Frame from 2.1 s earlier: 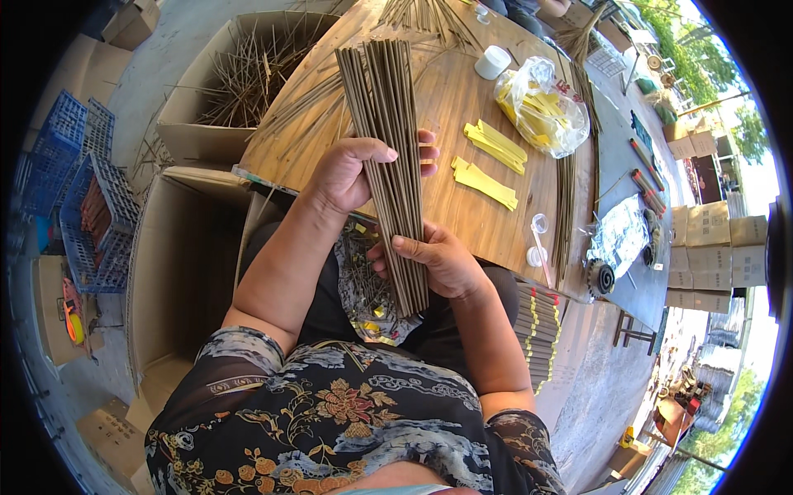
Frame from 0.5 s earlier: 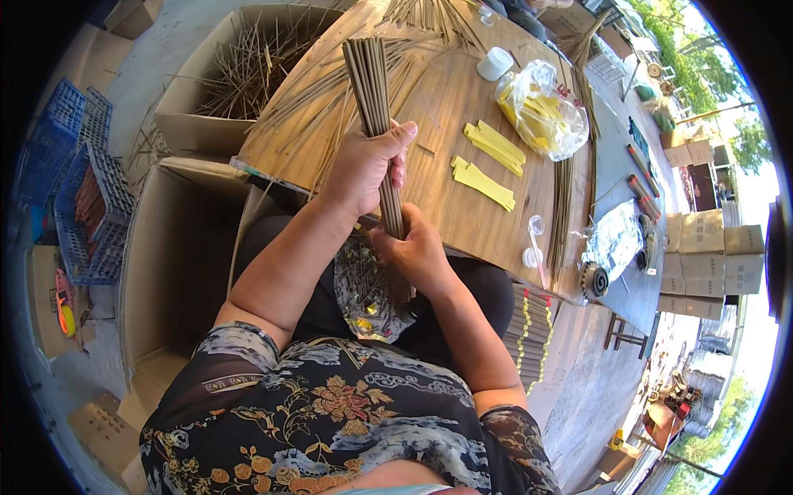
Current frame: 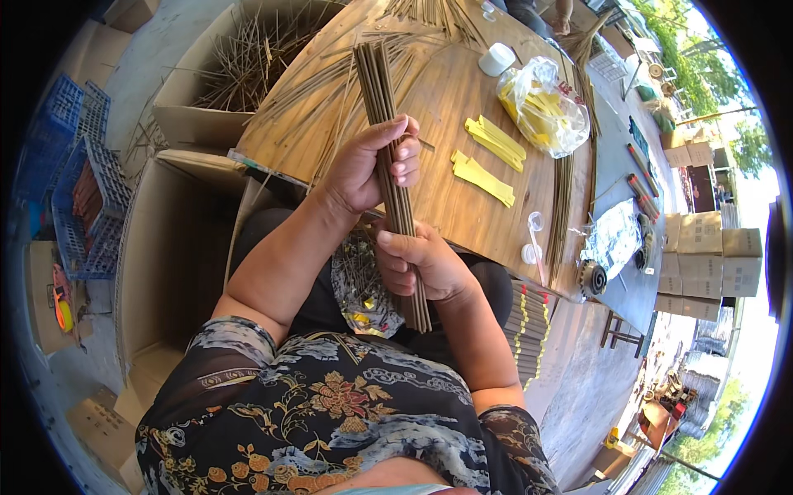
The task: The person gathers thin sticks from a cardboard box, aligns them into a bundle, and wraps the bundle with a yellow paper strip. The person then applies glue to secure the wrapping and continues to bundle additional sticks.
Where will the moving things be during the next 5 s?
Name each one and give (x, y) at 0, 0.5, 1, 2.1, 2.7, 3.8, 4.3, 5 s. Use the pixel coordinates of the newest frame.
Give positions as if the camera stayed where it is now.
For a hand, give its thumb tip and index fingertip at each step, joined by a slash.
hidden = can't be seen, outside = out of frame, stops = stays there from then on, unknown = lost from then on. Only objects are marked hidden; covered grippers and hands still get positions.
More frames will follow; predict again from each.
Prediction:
bundle of thin brown sticks: (394, 188) (389, 183) (387, 181) (384, 207) (382, 203) (384, 211) (382, 201) (380, 203)
left hand: (409, 120)/(411, 133) (408, 117)/(401, 132) (408, 112)/(407, 127) (400, 110)/(393, 133) (402, 115)/(395, 139) (399, 117)/(394, 134) (406, 120)/(396, 133) (400, 120)/(393, 128)
right hand: (383, 237)/(384, 243) (372, 230)/(380, 238) (369, 221)/(384, 230) (368, 250)/(379, 259) (367, 239)/(381, 246) (361, 248)/(375, 259) (362, 238)/(377, 249) (359, 241)/(372, 249)

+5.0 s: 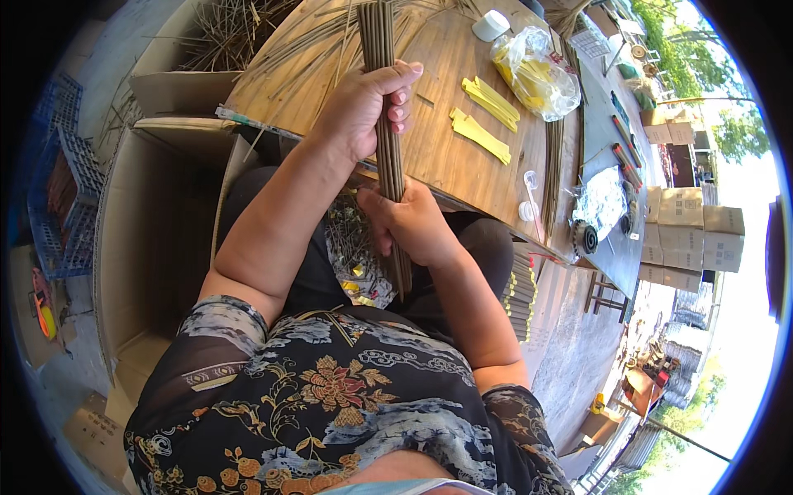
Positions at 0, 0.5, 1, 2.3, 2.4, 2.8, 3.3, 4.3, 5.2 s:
bundle of thin brown sticks: (389, 151) (391, 162) (382, 147) (423, 119) (424, 119) (443, 132) (472, 178) (514, 191) (536, 181)
single thin brown stick: hidden hidden hidden (320, 30) outside hidden hidden hidden hidden
left hand: (414, 67)/(405, 75) (411, 67)/(402, 78) (398, 57)/(389, 65) outside outside (434, 180)/(447, 151) (459, 230)/(453, 217) (412, 309)/(404, 315) (343, 329)/(336, 327)
right hand: (366, 193)/(377, 203) (367, 198)/(388, 211) (367, 221)/(384, 220) (401, 189)/(421, 204) (401, 190)/(422, 205) (409, 208)/(420, 211) (421, 259)/(428, 257) (470, 192)/(470, 215) (499, 183)/(490, 199)

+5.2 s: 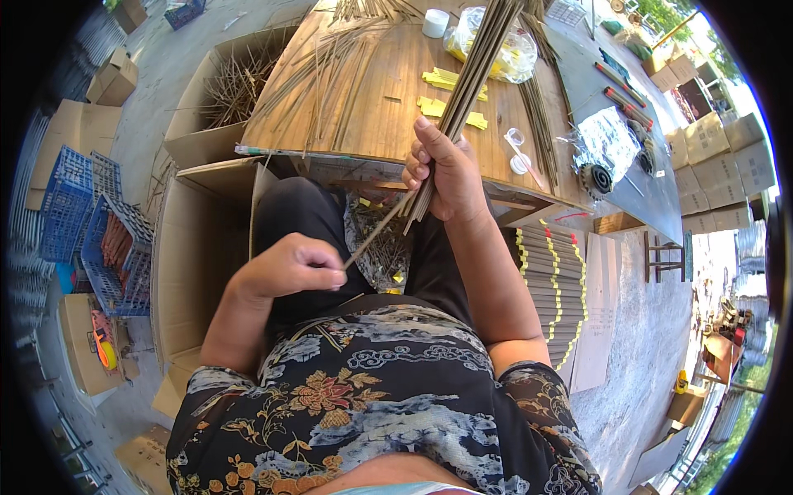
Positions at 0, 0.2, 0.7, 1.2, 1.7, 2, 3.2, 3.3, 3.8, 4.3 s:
bundle of thin brown sticks: (458, 108) (451, 104) (349, 168) (346, 171) (313, 156) (318, 158) (339, 179) (340, 176) (334, 175) (334, 183)
left hand: (340, 282)/(337, 284) (236, 195)/(240, 214) (331, 92)/(359, 102) (326, 87)/(329, 111) (267, 80)/(276, 101) (284, 82)/(287, 103) (318, 94)/(321, 118) (327, 91)/(327, 116) (323, 102)/(323, 120) (304, 90)/(307, 104)
right hand: (425, 120)/(429, 138) (419, 132)/(428, 152) (356, 224)/(382, 236) (387, 180)/(347, 223) (419, 205)/(394, 186) (408, 195)/(388, 187) (341, 234)/(358, 241) (338, 229)/(356, 235) (340, 222)/(360, 226) (342, 236)/(359, 242)

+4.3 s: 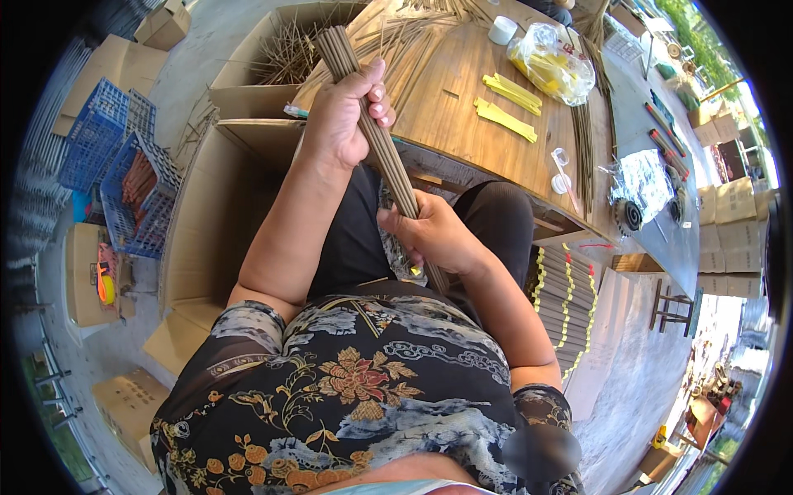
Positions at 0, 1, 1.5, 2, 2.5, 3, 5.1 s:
bundle of thin brown sticks: (387, 158) (403, 143) (397, 150) (398, 161) (399, 163) (396, 151) (382, 80)
left hand: (375, 61)/(375, 76) (428, 103)/(416, 110) (413, 90)/(409, 98) (409, 93)/(410, 100) (394, 81)/(418, 85) (406, 91)/(398, 111) (382, 32)/(384, 41)
right hand: (383, 213)/(397, 222) (396, 199)/(408, 207) (388, 200)/(403, 205) (383, 214)/(396, 221) (385, 216)/(407, 229) (387, 208)/(400, 207) (418, 84)/(426, 91)

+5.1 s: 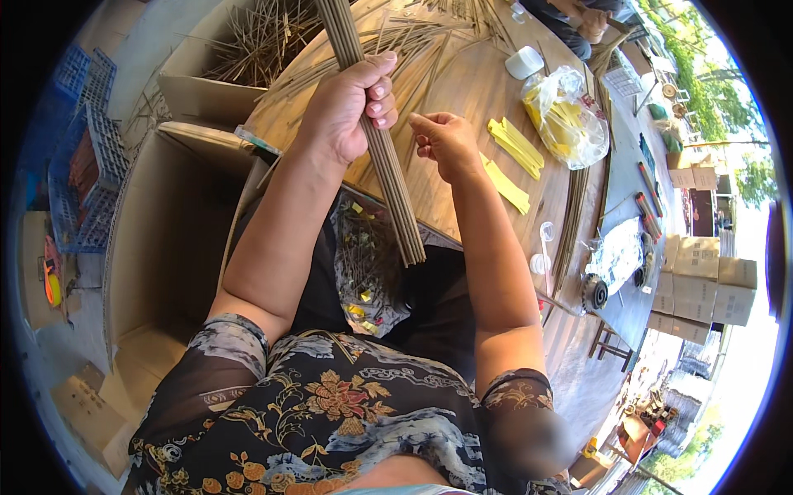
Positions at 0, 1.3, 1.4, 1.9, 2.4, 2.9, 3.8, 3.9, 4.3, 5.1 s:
bundle of thin brown sticks: (374, 127) (400, 162) (401, 162) (386, 143) (390, 147) (377, 144) (367, 143) (365, 142) (367, 141) (435, 113)
single thin brown stick: hidden hidden hidden hidden hidden (425, 203) (416, 90) (416, 90) (416, 90) hidden
left hand: (392, 55)/(391, 68) (429, 101)/(418, 124) (429, 102)/(417, 126) (413, 92)/(404, 120) (413, 91)/(409, 123) (387, 68)/(384, 99) (365, 59)/(363, 88) (364, 58)/(360, 88) (369, 58)/(364, 90) (498, 62)/(464, 85)
right hand: (414, 119)/(420, 127) (376, 216)/(388, 223) (376, 215)/(388, 223) (396, 200)/(413, 200) (399, 201)/(410, 201) (458, 293)/(468, 290) (437, 101)/(435, 108) (435, 103)/(437, 108) (447, 138)/(461, 135) (491, 180)/(482, 173)

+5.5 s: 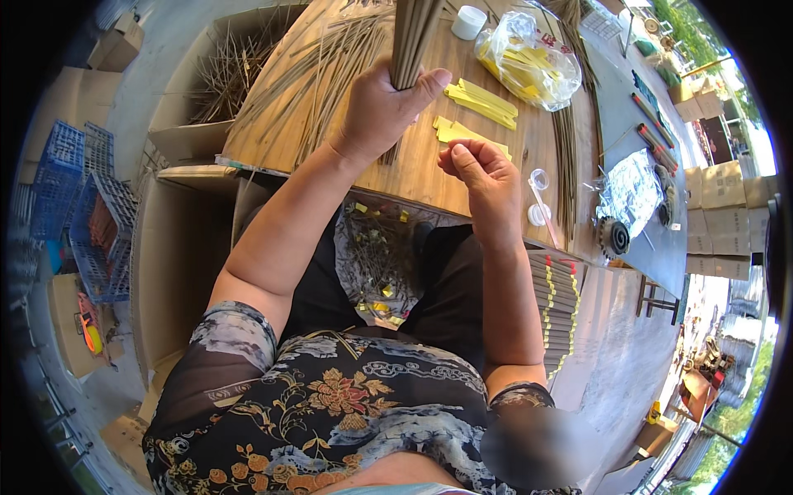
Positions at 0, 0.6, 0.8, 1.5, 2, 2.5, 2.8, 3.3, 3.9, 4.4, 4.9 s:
bundle of thin brown sticks: (401, 77) (359, 147) (357, 167) (348, 170) (367, 61) (371, 91) (366, 138) (401, 91) (391, 93) (378, 123) (417, 201)
left hand: (444, 78)/(420, 92) (347, 50)/(352, 80) (329, 55)/(340, 78) (309, 55)/(316, 79) (455, 20)/(420, 35) (413, 10)/(392, 50) (399, 30)/(381, 67) (482, 76)/(443, 88) (444, 67)/(422, 86) (452, 84)/(435, 88) (469, 260)/(457, 248)
right hand: (456, 150)/(450, 144) (355, 205)/(366, 210) (355, 217)/(366, 224) (352, 235)/(363, 233) (356, 117)/(367, 98) (347, 151)/(362, 149) (352, 178)/(363, 180) (368, 131)/(374, 111) (369, 146)/(372, 133) (361, 195)/(368, 181) (499, 238)/(494, 140)

